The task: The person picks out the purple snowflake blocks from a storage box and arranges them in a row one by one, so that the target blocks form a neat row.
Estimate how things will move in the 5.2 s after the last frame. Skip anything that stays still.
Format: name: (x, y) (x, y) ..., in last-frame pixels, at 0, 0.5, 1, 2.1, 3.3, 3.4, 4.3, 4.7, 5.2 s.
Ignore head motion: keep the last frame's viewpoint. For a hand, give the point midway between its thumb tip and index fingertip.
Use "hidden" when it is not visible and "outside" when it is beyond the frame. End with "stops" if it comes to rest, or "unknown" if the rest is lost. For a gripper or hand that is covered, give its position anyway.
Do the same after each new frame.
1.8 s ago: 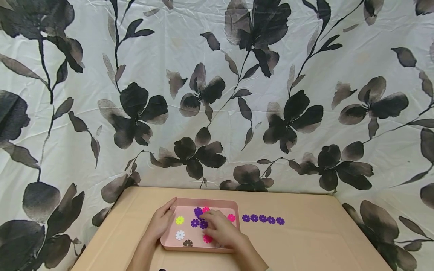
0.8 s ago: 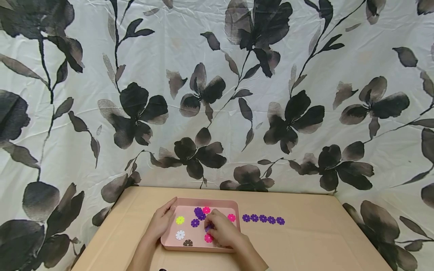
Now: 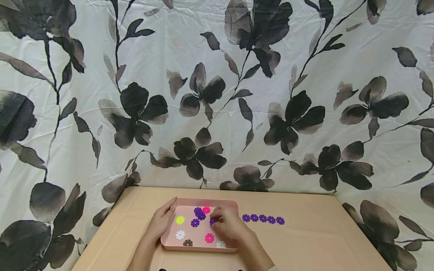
purple snowflake block: (213, 222) (224, 213) (240, 207) (283, 214) (290, 224) stops
right hand: (209, 224) (222, 215) (240, 208) (284, 216) (290, 225) (290, 224) (245, 196) (232, 199) (208, 210)

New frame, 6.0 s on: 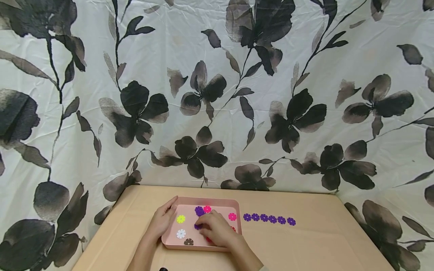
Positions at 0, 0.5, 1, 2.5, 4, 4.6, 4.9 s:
purple snowflake block: (198, 227) (203, 229) (206, 226) (245, 206) (300, 223) (301, 228) (301, 228)
right hand: (195, 230) (199, 232) (203, 229) (246, 207) (302, 224) (302, 222) (288, 207)

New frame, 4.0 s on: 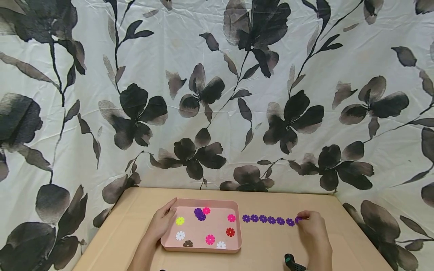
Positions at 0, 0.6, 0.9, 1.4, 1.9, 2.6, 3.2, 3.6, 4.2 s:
right hand: (300, 221) (300, 219) (285, 205) (258, 198) (238, 202) (208, 212) (196, 223) (196, 222) (197, 226)

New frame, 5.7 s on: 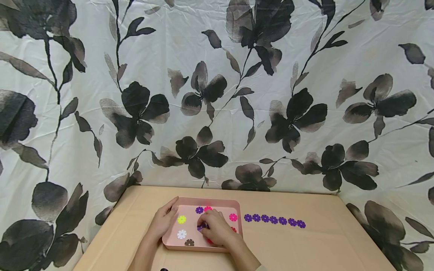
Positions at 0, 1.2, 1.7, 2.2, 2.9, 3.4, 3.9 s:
purple snowflake block: (201, 227) (204, 224) (228, 206) (257, 197) (288, 203) (303, 212) (309, 220)
right hand: (197, 231) (200, 227) (225, 207) (257, 199) (289, 205) (305, 214) (311, 220)

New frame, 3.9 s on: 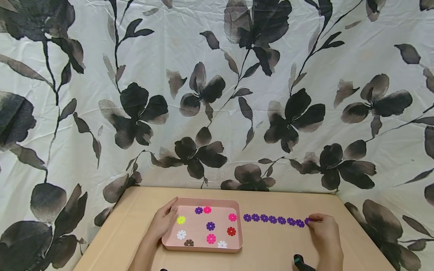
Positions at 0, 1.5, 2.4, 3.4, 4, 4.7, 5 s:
purple snowflake block: (210, 226) (210, 226) (210, 226) (211, 228) (212, 226) (228, 209) (243, 201)
right hand: (310, 221) (260, 195) (216, 210) (207, 231) (206, 231) (225, 212) (241, 203)

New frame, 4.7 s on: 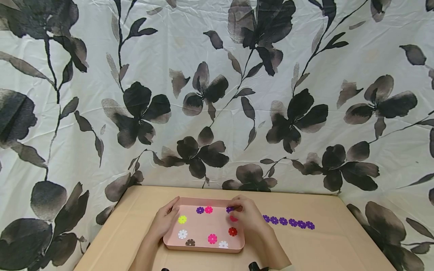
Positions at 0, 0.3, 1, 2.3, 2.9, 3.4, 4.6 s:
purple snowflake block: (230, 209) (245, 201) (285, 195) (317, 215) (318, 223) stops
right hand: (227, 211) (243, 203) (285, 196) (317, 217) (320, 224) (318, 211) (247, 195)

